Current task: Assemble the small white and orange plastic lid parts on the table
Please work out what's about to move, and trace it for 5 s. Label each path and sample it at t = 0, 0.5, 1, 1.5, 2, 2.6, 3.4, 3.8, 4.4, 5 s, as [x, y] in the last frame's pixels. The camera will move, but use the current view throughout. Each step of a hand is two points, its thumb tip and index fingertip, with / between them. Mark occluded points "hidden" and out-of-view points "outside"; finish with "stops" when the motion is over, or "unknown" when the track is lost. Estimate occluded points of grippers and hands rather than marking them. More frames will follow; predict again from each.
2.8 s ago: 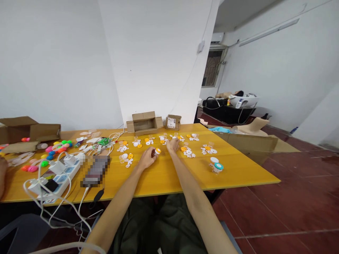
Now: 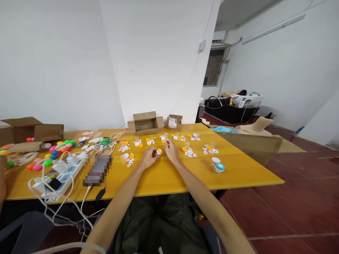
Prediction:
left hand: [158, 156]/[158, 153] [158, 156]/[157, 153] [158, 152]/[156, 152] [158, 149]/[155, 153] [154, 148]/[152, 152] [145, 151]/[145, 154] [155, 156]/[157, 148] [159, 151]/[159, 151] stops
right hand: [164, 143]/[161, 143] [156, 151]/[157, 153] [156, 151]/[157, 151] [155, 155]/[156, 152] [155, 156]/[156, 152] [155, 156]/[156, 152] [156, 153]/[156, 151] [154, 155]/[156, 151] stops

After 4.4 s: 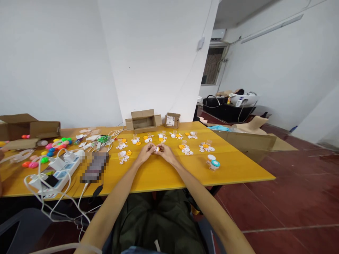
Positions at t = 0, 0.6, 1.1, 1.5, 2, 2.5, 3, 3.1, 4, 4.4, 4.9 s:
white and orange round plastic lid: [157, 149] [156, 150] [155, 151] [156, 152] [155, 152] [154, 151] [154, 152] stops
left hand: [156, 147]/[155, 149] [158, 148]/[156, 148] [158, 149]/[155, 150] [159, 151]/[153, 151] [159, 152]/[153, 152] [158, 153]/[155, 151] [157, 148]/[150, 149] [156, 147]/[150, 149] [154, 145]/[154, 141] [155, 147]/[154, 143] [156, 149]/[154, 148]
right hand: [152, 153]/[154, 149] [152, 154]/[155, 151] [152, 156]/[154, 153] [151, 157]/[154, 153] [152, 157]/[153, 153] [151, 157]/[154, 153] [150, 158]/[154, 153] [150, 158]/[154, 153] [152, 148]/[154, 147] [152, 149]/[151, 144] [159, 146]/[156, 140]

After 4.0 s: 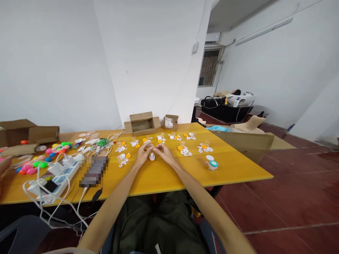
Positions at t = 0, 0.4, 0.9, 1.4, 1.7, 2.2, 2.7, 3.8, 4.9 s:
left hand: [153, 147]/[153, 143] [155, 149]/[154, 145] [156, 152]/[154, 150] [153, 159]/[153, 157] [157, 156]/[154, 155] [158, 155]/[154, 152] [157, 154]/[154, 152] [154, 151]/[154, 149] [153, 150]/[152, 147]
right hand: [152, 151]/[154, 150] [152, 152]/[150, 146] [159, 148]/[155, 142] [163, 150]/[161, 144] [162, 148]/[161, 142] [151, 150]/[151, 153] stops

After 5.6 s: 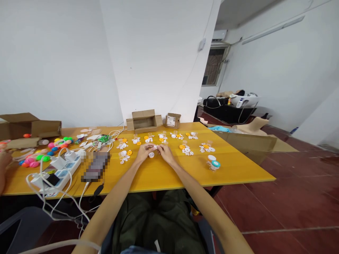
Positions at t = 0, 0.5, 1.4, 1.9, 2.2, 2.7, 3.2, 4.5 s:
left hand: [157, 149]/[156, 146] [157, 150]/[156, 147] [158, 149]/[157, 146] [157, 148]/[156, 146] [155, 148]/[155, 147] [154, 148]/[155, 148] [156, 147]/[155, 146] [149, 146]/[151, 147]

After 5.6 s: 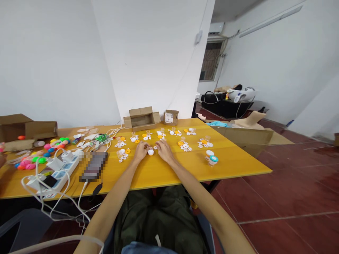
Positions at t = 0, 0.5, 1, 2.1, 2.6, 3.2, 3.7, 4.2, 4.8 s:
right hand: [156, 146]/[152, 146] [154, 149]/[150, 149] [152, 150]/[147, 149] [160, 148]/[160, 148] [155, 145]/[154, 145] [152, 149]/[150, 146] [151, 150]/[151, 147] [152, 152]/[151, 147] [150, 153]/[149, 148]

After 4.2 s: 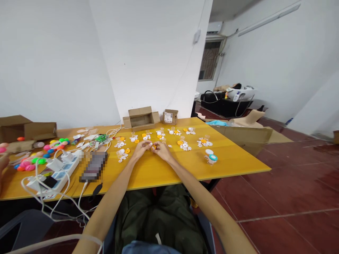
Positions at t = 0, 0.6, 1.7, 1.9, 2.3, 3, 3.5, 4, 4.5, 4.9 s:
white and orange round plastic lid: [153, 147] [153, 148] [164, 136] [162, 137] [158, 141] [158, 143] [157, 144] [156, 146] [159, 143] [159, 144]
small white plastic disc: hidden [146, 141] [153, 148] [156, 147] [158, 148] [155, 148] [155, 148] [154, 148] [154, 147] [157, 149]
left hand: [153, 144]/[152, 143] [149, 142]/[149, 142] [152, 149]/[154, 149] [154, 150]/[157, 149] [155, 150]/[158, 149] [155, 150]/[157, 147] [154, 148]/[157, 146] [155, 150]/[154, 151] [156, 148]/[155, 149] [158, 151]/[157, 152]
right hand: [151, 151]/[151, 147] [150, 153]/[149, 148] [159, 139]/[161, 135] [158, 139]/[160, 135] [155, 143]/[157, 139] [154, 145]/[157, 141] [152, 148]/[154, 144] [153, 147]/[154, 146] [159, 143]/[157, 141] [160, 142]/[158, 140]

